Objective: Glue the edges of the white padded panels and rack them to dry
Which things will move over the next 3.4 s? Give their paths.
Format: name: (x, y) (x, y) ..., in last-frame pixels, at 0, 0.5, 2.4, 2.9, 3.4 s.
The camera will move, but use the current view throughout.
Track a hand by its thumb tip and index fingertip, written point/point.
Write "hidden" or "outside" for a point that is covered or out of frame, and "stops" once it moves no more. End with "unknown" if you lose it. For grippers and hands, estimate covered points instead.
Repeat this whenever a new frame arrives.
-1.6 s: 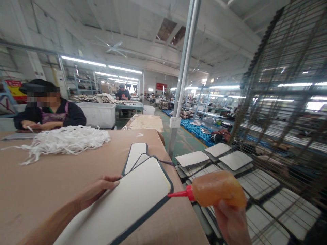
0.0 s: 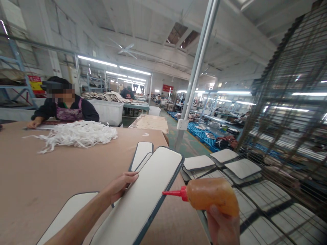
amber glue bottle with red nozzle: (208, 195) (206, 197) (196, 212) (197, 199) (200, 201)
white padded panel with dark edging: (144, 195) hidden (146, 179) (148, 181) (147, 177)
right hand: (211, 200)/(220, 188) (208, 205)/(218, 188) (204, 216)/(202, 203) (200, 204)/(211, 185) (212, 202)/(205, 191)

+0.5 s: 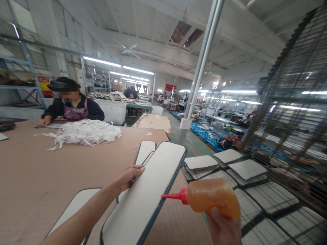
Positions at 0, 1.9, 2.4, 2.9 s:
amber glue bottle with red nozzle: (209, 196) (199, 210) (201, 197) (203, 199)
right hand: (211, 203)/(221, 187) (208, 214)/(205, 201) (203, 202)/(215, 184) (215, 200)/(208, 189)

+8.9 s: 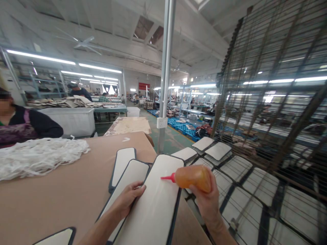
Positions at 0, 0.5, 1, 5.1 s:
amber glue bottle with red nozzle: (191, 178) (211, 195) (234, 218) hidden
white padded panel with dark edging: (153, 206) (167, 201) (211, 205) hidden
left hand: (147, 186)/(146, 183) (157, 182)/(156, 178) (184, 185)/(180, 182) unknown
right hand: (190, 193)/(203, 174) (215, 203)/(223, 183) (243, 220)/(243, 191) unknown

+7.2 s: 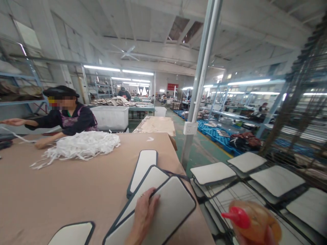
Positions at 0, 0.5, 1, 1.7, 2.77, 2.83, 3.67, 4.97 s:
white padded panel with dark edging: (162, 216) outside outside outside outside outside outside outside
left hand: (156, 195)/(156, 188) outside outside outside outside outside (168, 229)/(159, 234) (147, 202)/(145, 208)

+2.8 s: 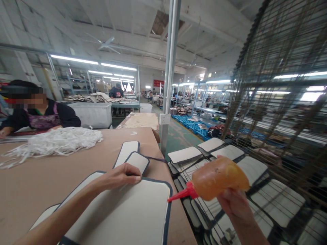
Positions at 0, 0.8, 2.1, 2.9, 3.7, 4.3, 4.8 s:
amber glue bottle with red nozzle: (216, 178) (204, 180) (196, 178) (188, 168) (178, 171) (174, 174) (169, 175)
white padded panel with dark edging: (125, 216) (116, 212) (117, 197) (121, 193) (117, 194) stops
left hand: (143, 179)/(135, 187) (134, 174)/(130, 181) (123, 167)/(123, 173) (119, 169)/(121, 176) (116, 169)/(118, 176) (118, 165)/(119, 171) (120, 161)/(120, 167)
right hand: (222, 185)/(216, 157) (206, 186)/(204, 159) (197, 184)/(209, 161) (187, 171)/(199, 156) (179, 175)/(188, 158) (174, 178)/(184, 160) (169, 178)/(179, 161)

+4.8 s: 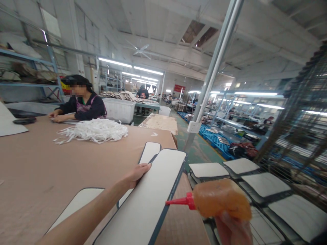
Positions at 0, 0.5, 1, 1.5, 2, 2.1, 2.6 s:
amber glue bottle with red nozzle: (218, 199) (214, 201) (211, 201) (208, 203) (208, 204) (208, 208) (203, 209)
white padded panel with dark edging: (149, 198) (148, 195) (148, 193) (148, 191) (147, 191) (146, 191) (143, 186)
left hand: (156, 165)/(152, 170) (156, 161)/(152, 167) (154, 160)/(153, 164) (152, 158)/(153, 161) (153, 157)/(153, 160) (152, 157)/(153, 160) (148, 155)/(147, 158)
right hand: (222, 205)/(227, 184) (219, 206)/(223, 185) (214, 207)/(218, 185) (211, 210)/(214, 184) (212, 211)/(216, 183) (212, 216)/(214, 185) (209, 218)/(212, 187)

